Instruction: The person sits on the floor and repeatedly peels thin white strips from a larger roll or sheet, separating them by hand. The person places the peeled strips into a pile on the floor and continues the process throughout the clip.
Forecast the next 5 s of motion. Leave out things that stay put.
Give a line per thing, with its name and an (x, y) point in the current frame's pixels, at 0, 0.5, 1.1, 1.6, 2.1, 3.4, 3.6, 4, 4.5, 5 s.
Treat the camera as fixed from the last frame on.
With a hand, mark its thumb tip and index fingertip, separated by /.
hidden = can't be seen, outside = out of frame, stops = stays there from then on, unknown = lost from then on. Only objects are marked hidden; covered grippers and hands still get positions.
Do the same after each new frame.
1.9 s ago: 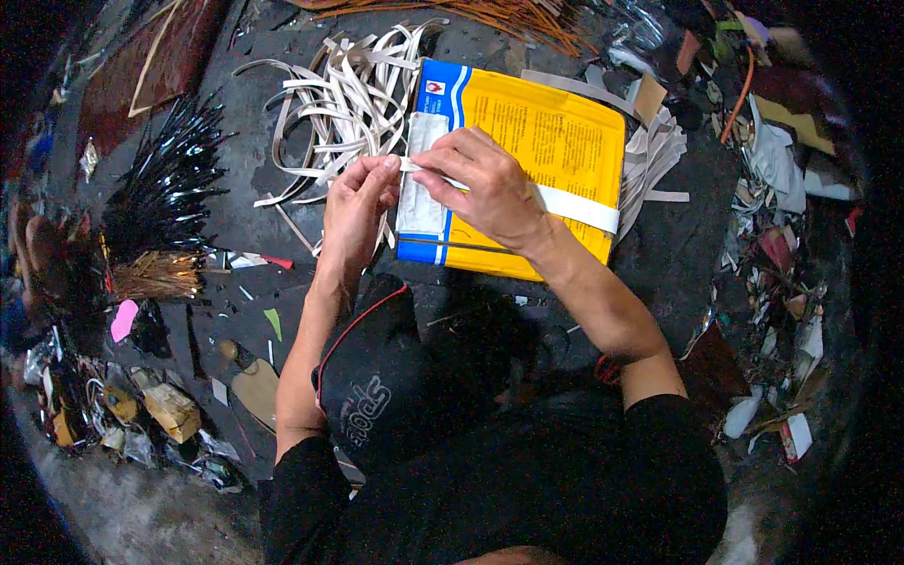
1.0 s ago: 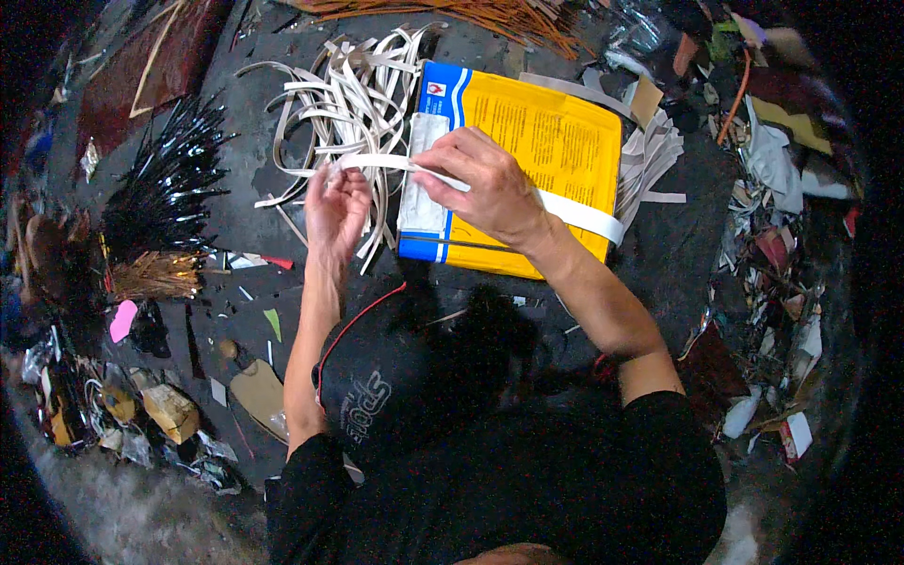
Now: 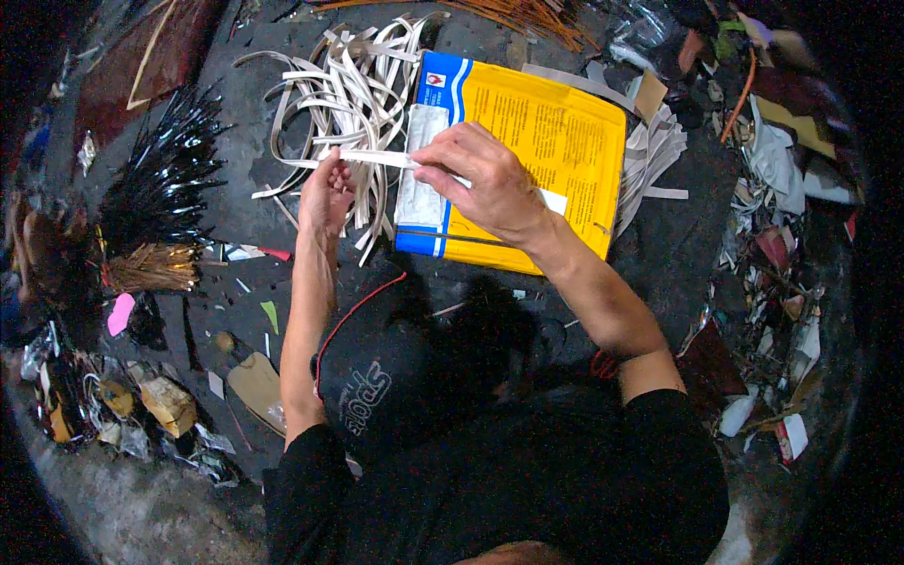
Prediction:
white strip: (395, 158) (397, 160) (373, 162) (362, 163) (345, 155) hidden hidden hidden hidden hidden
left hand: (332, 153)/(337, 160) (372, 155)/(379, 168) (333, 160)/(340, 169) (314, 166)/(318, 175) (257, 137)/(273, 127) (661, 176)/(665, 160) (634, 179)/(630, 163) (616, 176)/(608, 169) (566, 131)/(556, 117) (596, 199)/(598, 184)
right hand: (426, 177)/(429, 164) (432, 179)/(436, 166) (424, 178)/(431, 167) (428, 181)/(430, 170) (458, 197)/(448, 177) (681, 187)/(662, 154) (656, 193)/(638, 164) (643, 193)/(622, 164) (770, 163)/(750, 128) (634, 171)/(643, 175)

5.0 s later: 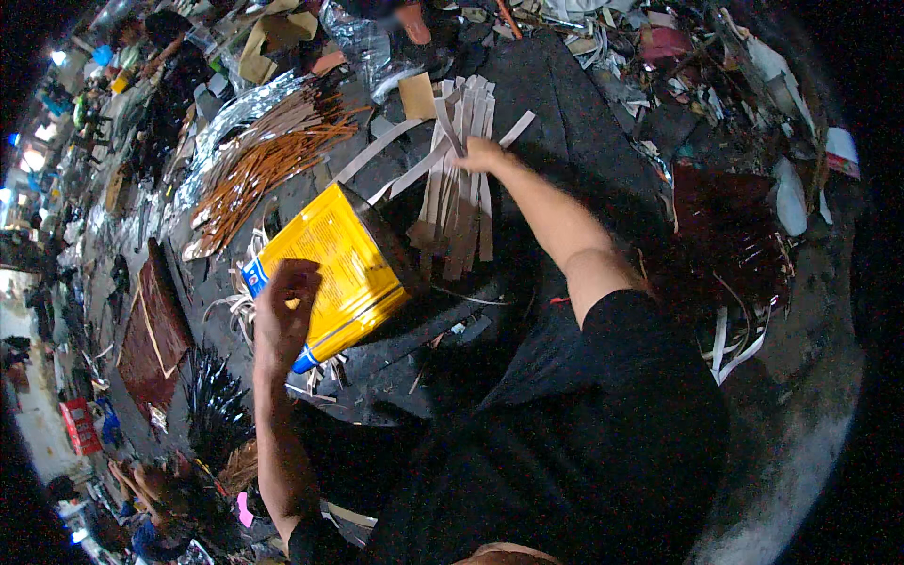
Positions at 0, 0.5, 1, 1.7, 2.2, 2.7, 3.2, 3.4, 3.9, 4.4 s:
beige and white layered strip: (449, 130) (425, 157) (417, 215) (533, 202) (505, 193) (505, 196) (466, 166) (451, 164) (600, 204) (585, 153)
left hand: (314, 281)/(310, 272) (407, 162)/(420, 168) (457, 206)/(466, 220) (457, 223)/(469, 224) (476, 230)/(481, 228) (489, 224)/(487, 226) (309, 184)/(301, 186) (205, 216)/(201, 220) (344, 140)/(339, 132) (451, 116)/(448, 98)
right hand: (453, 160)/(468, 150) (440, 148)/(444, 136) (478, 218)/(480, 208) (477, 226)/(483, 221) (491, 229)/(489, 222) (500, 223)/(496, 224) (597, 163)/(587, 162) (641, 167)/(633, 169) (672, 185)/(672, 184) (648, 144)/(648, 138)

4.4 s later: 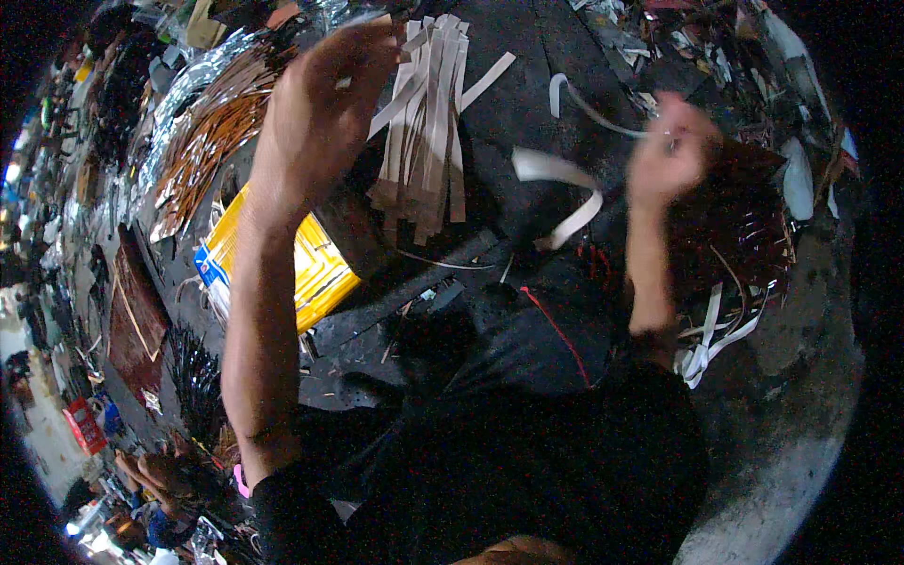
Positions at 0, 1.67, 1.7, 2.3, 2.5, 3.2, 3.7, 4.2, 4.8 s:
beige and white layered strip: (582, 107) (578, 131) stops
beige and white layered strip: hidden (433, 196) (432, 196) (451, 128) (442, 130) (608, 194) (554, 249) stops
beige and white layered strip: hidden (467, 141) (467, 141) (467, 141) (467, 141) (469, 151) (470, 156) (466, 167) (476, 134)
left hand: (388, 63)/(386, 39) (426, 207)/(430, 206) (422, 205)/(429, 205) (307, 162)/(305, 154) (153, 195)/(152, 196) (578, 69)/(569, 40) (463, 258)/(454, 237) (444, 201)/(448, 195) (464, 202)/(460, 193)
right hand: (663, 107)/(664, 100) (443, 182)/(453, 179) (439, 196)/(451, 187) (559, 126)/(549, 124) (631, 149)/(623, 149) (741, 171)/(747, 166) (567, 174)/(566, 164) (476, 149)/(467, 156) (493, 180)/(487, 176)

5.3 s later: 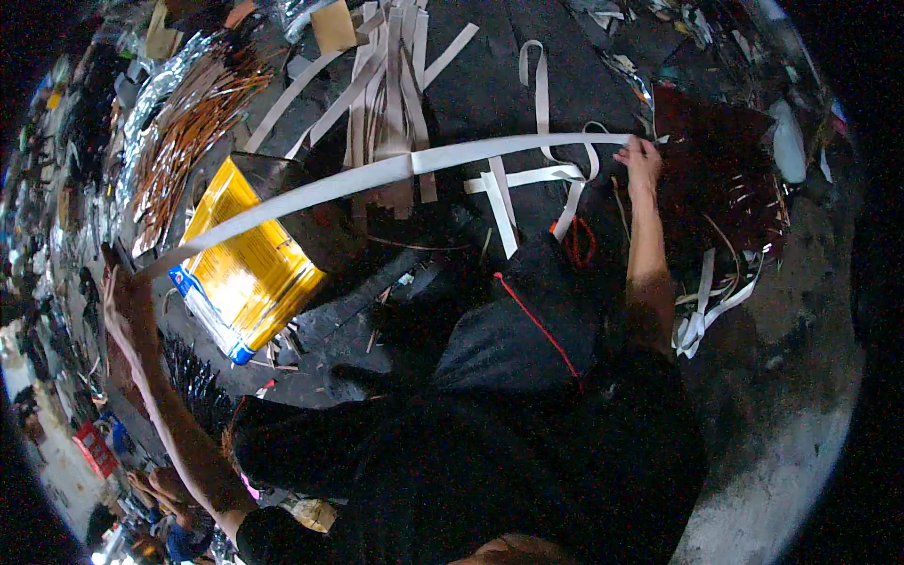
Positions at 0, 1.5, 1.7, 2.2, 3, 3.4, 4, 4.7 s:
beige and white layered strip: (411, 164) (486, 120) stops
beige and white layered strip: hidden hidden (395, 161) (383, 147) (359, 148) (352, 157) (372, 145) (250, 243)
left hand: (136, 275)/(124, 252) (398, 202)/(394, 195) (392, 188)/(388, 180) (380, 183)/(378, 162) (357, 165)/(354, 160) (352, 167)/(344, 166) (358, 152)/(357, 156) (93, 236)/(91, 236)
right hand: (632, 135)/(628, 138) (450, 176)/(448, 168) (414, 181)/(412, 174) (392, 167)/(395, 157) (372, 155)/(370, 155) (366, 162)/(362, 159) (388, 160)/(390, 148) (675, 143)/(676, 141)

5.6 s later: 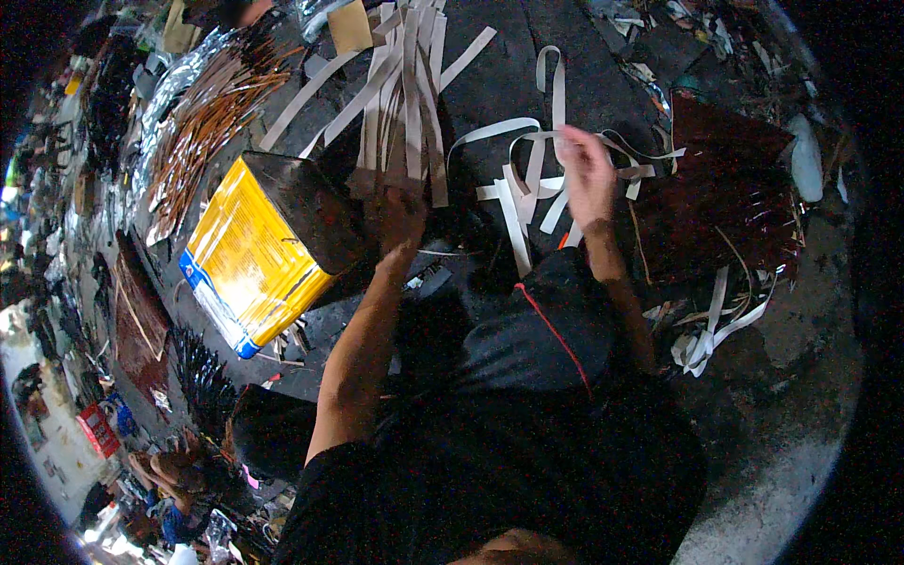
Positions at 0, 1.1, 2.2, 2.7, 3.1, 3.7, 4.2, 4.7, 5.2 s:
beige and white layered strip: hidden (406, 149) (274, 238) (622, 184) stops
beige and white layered strip: hidden hidden (434, 109) (432, 102) (431, 98) (441, 102) (444, 116) (432, 131) (392, 113)
left hand: (416, 199)/(403, 196) (399, 173)/(405, 175) (152, 255)/(146, 258) (551, 115)/(553, 78) (453, 204)/(448, 193) (403, 172)/(410, 164) (415, 185)/(411, 174) (408, 178)/(399, 176) (386, 131)/(386, 128)
right hand: (564, 146)/(564, 130) (412, 173)/(411, 162) (683, 147)/(688, 146) (735, 158)/(742, 154) (605, 150)/(604, 135) (420, 165)/(422, 158) (426, 165)/(427, 162) (421, 173)/(426, 169) (443, 148)/(447, 118)

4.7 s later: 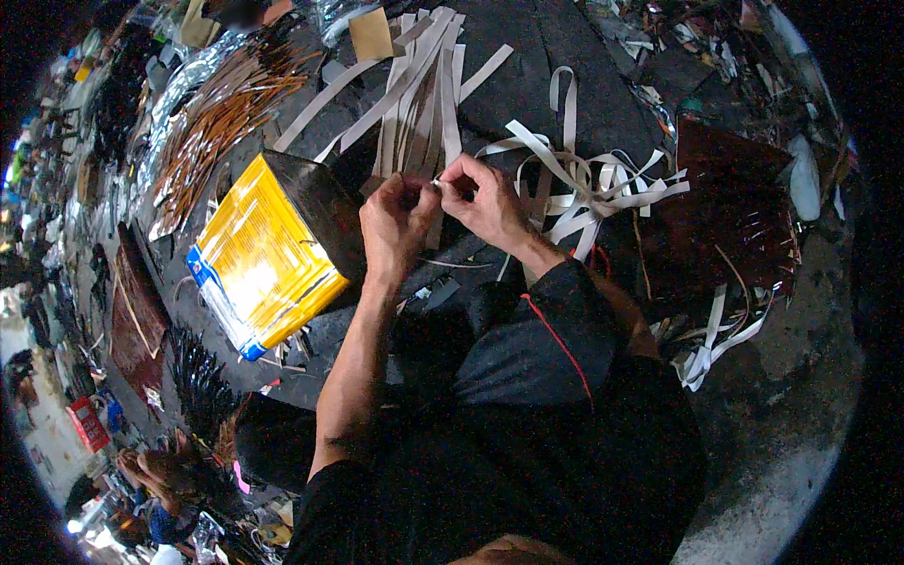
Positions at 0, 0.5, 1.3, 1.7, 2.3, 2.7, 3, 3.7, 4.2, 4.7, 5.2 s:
beige and white layered strip: (452, 144) (416, 124) (459, 196) (460, 155) (444, 188) (462, 221) (466, 229) (460, 229) (441, 187) (442, 146) (196, 260)
left hand: (429, 189)/(420, 186) (414, 141)/(414, 138) (454, 159)/(471, 175) (473, 173)/(466, 163) (399, 194)/(411, 200) (421, 193)/(430, 195) (434, 192)/(436, 195) (421, 201)/(419, 206) (400, 194)/(406, 194) (192, 214)/(184, 224) (108, 319)/(99, 331)
right hand: (443, 184)/(447, 181) (469, 160)/(473, 133) (485, 265)/(485, 255) (490, 142)/(479, 134) (451, 182)/(446, 176) (447, 194)/(454, 178) (455, 196)/(445, 184) (441, 204)/(430, 195) (451, 171)/(447, 174) (587, 139)/(597, 138) (672, 160)/(673, 156)

